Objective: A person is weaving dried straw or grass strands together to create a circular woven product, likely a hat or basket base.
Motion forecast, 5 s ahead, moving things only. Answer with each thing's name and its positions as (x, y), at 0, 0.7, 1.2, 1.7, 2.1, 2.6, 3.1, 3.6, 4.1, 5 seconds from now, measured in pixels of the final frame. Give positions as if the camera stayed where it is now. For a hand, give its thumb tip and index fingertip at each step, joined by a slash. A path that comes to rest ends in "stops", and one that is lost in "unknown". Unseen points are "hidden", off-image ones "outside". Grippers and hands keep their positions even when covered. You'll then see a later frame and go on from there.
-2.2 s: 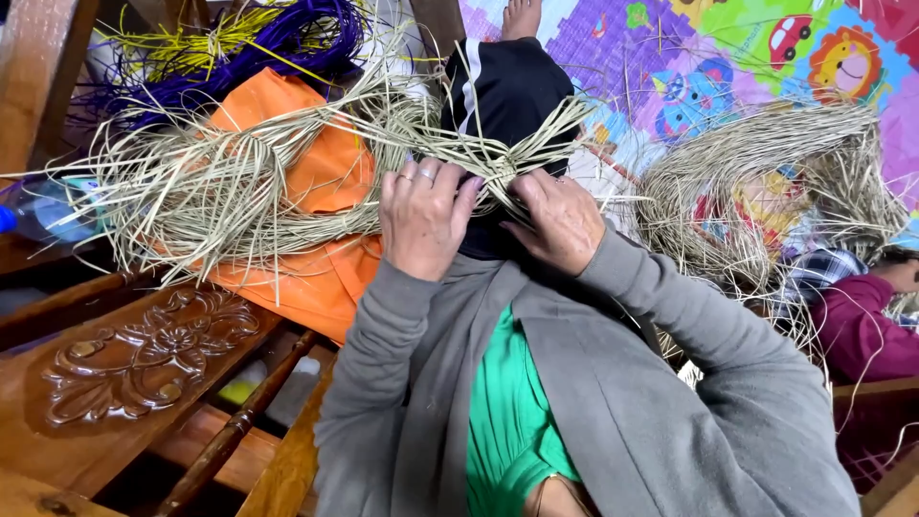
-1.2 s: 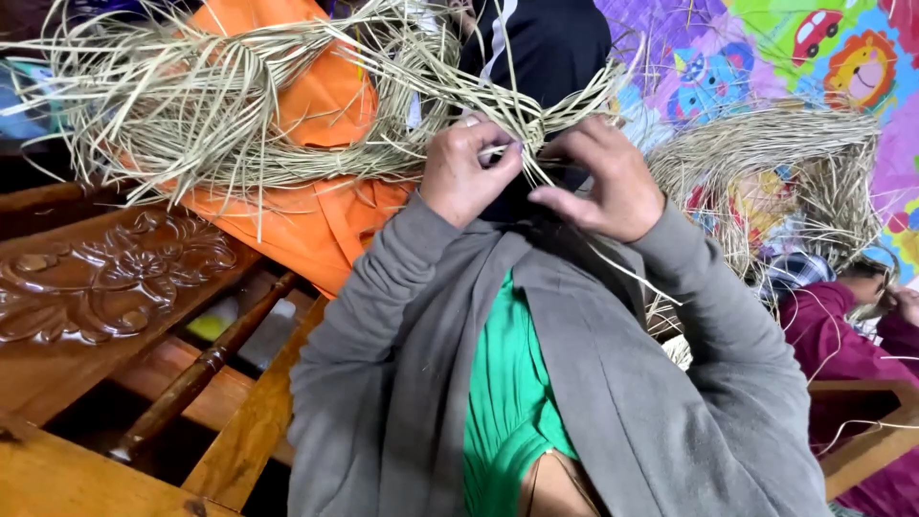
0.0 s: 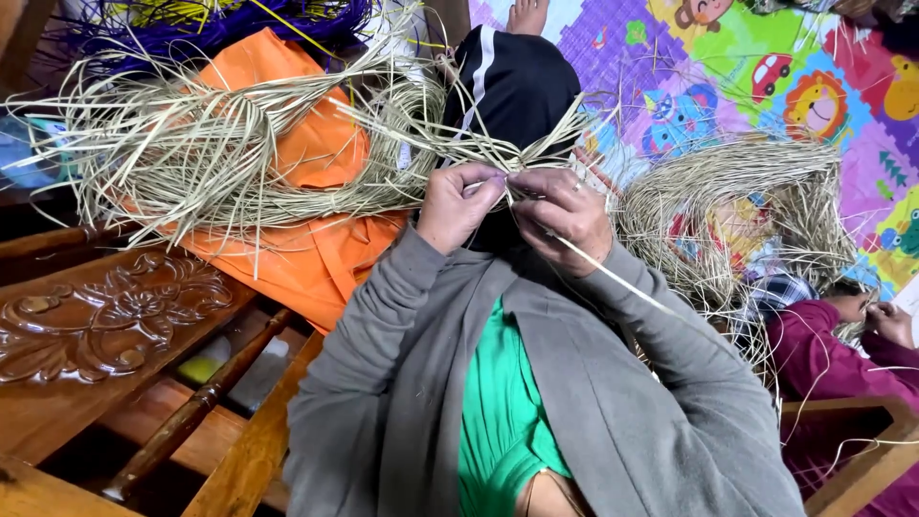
left hand: (500, 182)/(507, 175) (504, 182)/(506, 174) (509, 186)/(510, 177) (509, 186)/(513, 179) (511, 190)/(512, 182) (510, 200)/(509, 188) (506, 185)/(510, 182) (509, 186)/(508, 195) (497, 181)/(498, 179) (505, 181)/(506, 179)
right hand: (513, 209)/(514, 209) (528, 190)/(528, 188) (529, 183)/(533, 203) (525, 213)/(519, 204) (526, 167)/(523, 161) (529, 178)/(516, 169) (530, 173)/(524, 168) (509, 176)/(509, 169) (504, 222)/(505, 213) (523, 193)/(537, 190)

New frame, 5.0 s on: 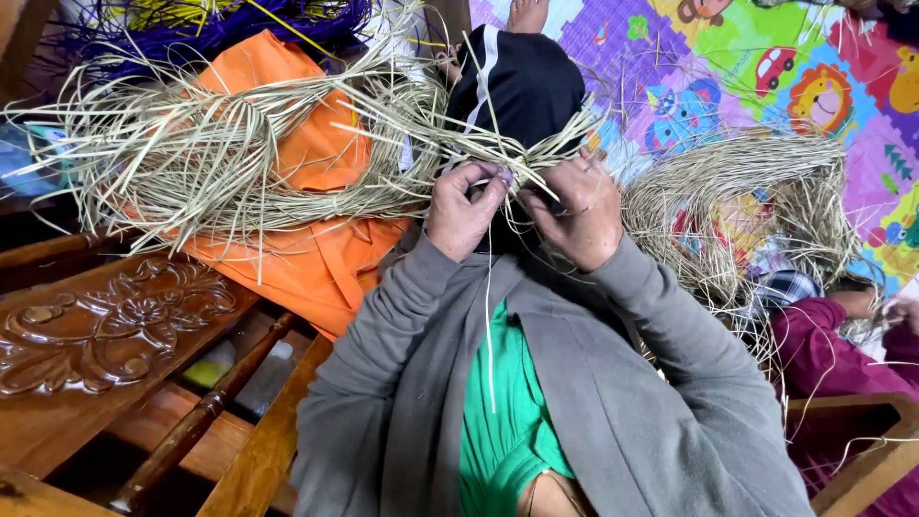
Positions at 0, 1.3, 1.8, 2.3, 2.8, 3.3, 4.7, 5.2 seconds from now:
right hand: (522, 193)/(536, 190) (515, 158)/(522, 157) (518, 201)/(527, 199) (593, 230)/(599, 232) (522, 195)/(524, 186) (515, 173)/(514, 162) (519, 183)/(528, 171) (551, 144)/(539, 204)

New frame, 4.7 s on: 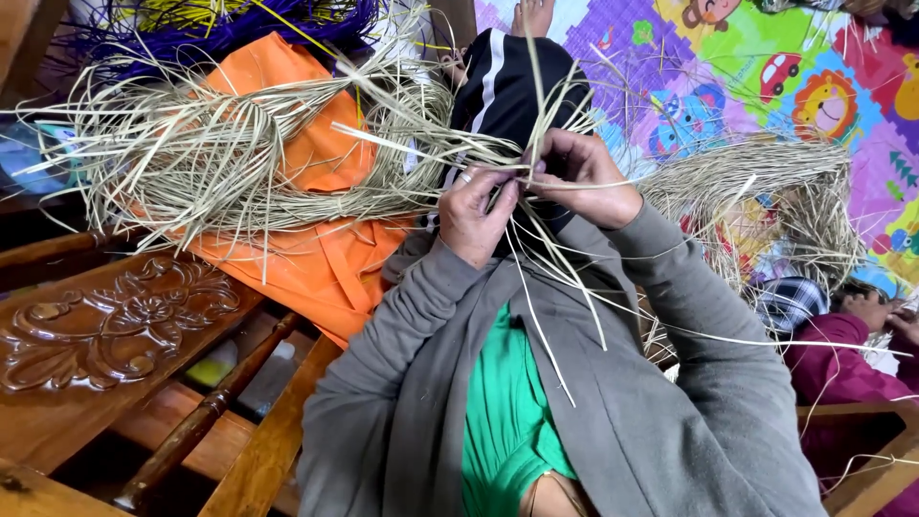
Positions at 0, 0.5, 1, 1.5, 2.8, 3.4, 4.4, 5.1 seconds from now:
left hand: (517, 181)/(517, 176) (517, 182)/(509, 184) (517, 185)/(507, 192) (500, 177)/(504, 182) (506, 192)/(511, 190) (503, 184)/(511, 180) (499, 183)/(507, 188) (507, 193)/(504, 190)
right hand: (520, 184)/(529, 172) (550, 143)/(539, 203) (413, 328)/(442, 306) (528, 201)/(528, 174) (507, 184)/(508, 172) (527, 204)/(520, 208) (521, 193)/(523, 184) (506, 170)/(506, 157)

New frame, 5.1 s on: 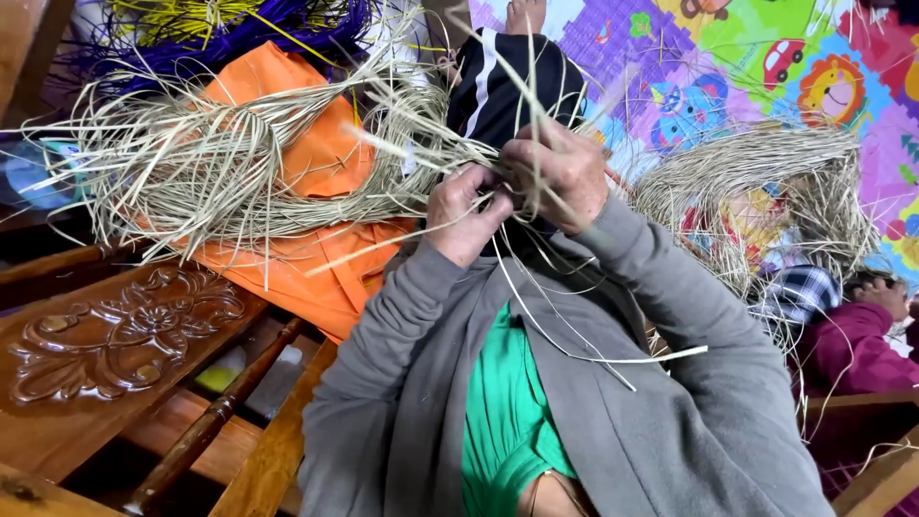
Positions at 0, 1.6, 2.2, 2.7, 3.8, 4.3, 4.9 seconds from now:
left hand: (505, 193)/(502, 190) (514, 181)/(509, 185) (511, 184)/(507, 180) (514, 186)/(516, 180) (524, 189)/(513, 193) (510, 175)/(510, 177) (469, 227)/(441, 254)
right hand: (502, 170)/(502, 157) (664, 195)/(700, 180) (522, 187)/(516, 169) (522, 179)/(520, 166) (422, 334)/(468, 321) (446, 369)/(488, 341) (509, 204)/(537, 185)

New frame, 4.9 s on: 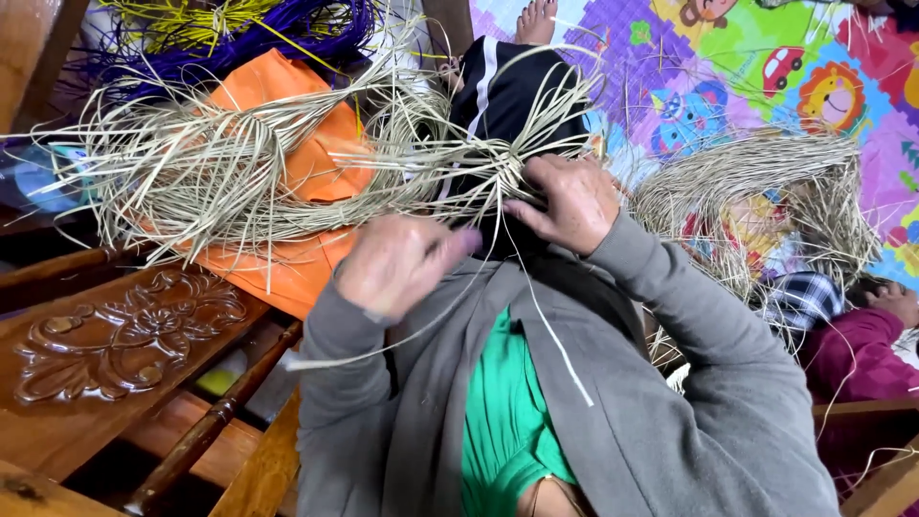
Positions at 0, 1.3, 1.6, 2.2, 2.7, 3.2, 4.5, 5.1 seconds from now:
small round straw weaving with loose strands: (507, 169) (512, 182) (515, 185) (514, 188) (511, 186) (504, 183) stops
left hand: (467, 231)/(441, 258) (503, 196)/(503, 199) (504, 197)/(508, 195) (505, 196)/(509, 198) (499, 199)/(509, 198) (502, 199)/(506, 196) (497, 196)/(503, 192) (506, 200)/(506, 200)
right hand: (509, 209)/(536, 190) (520, 205)/(526, 202) (560, 195)/(554, 185) (515, 201)/(523, 183) (516, 209)/(519, 197) (513, 187)/(513, 182) (516, 224)/(509, 213) (516, 172)/(517, 170)

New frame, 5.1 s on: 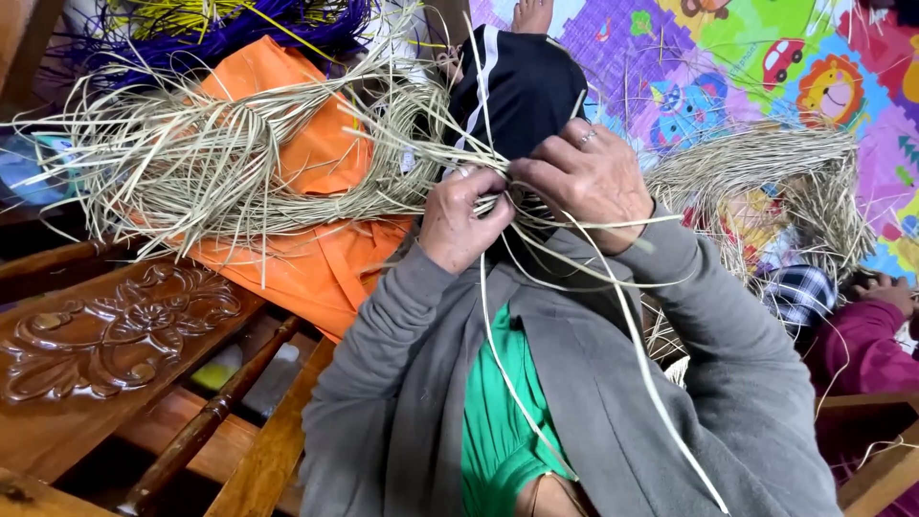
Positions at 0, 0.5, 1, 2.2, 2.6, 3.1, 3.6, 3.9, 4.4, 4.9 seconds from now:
left hand: (507, 196)/(507, 196) (501, 178)/(500, 181) (512, 181)/(511, 176) (514, 179)/(508, 198) (371, 174)/(391, 149) (489, 185)/(482, 189) (501, 198)/(500, 200) (491, 193)/(491, 194) (498, 194)/(499, 193) (498, 195)/(505, 192)
right hand: (519, 167)/(520, 165) (539, 222)/(542, 223) (518, 188)/(515, 166) (537, 201)/(530, 187) (521, 204)/(513, 190) (512, 212)/(504, 191) (560, 207)/(554, 182) (915, 143)/(896, 57) (514, 210)/(516, 177) (510, 192)/(515, 185)

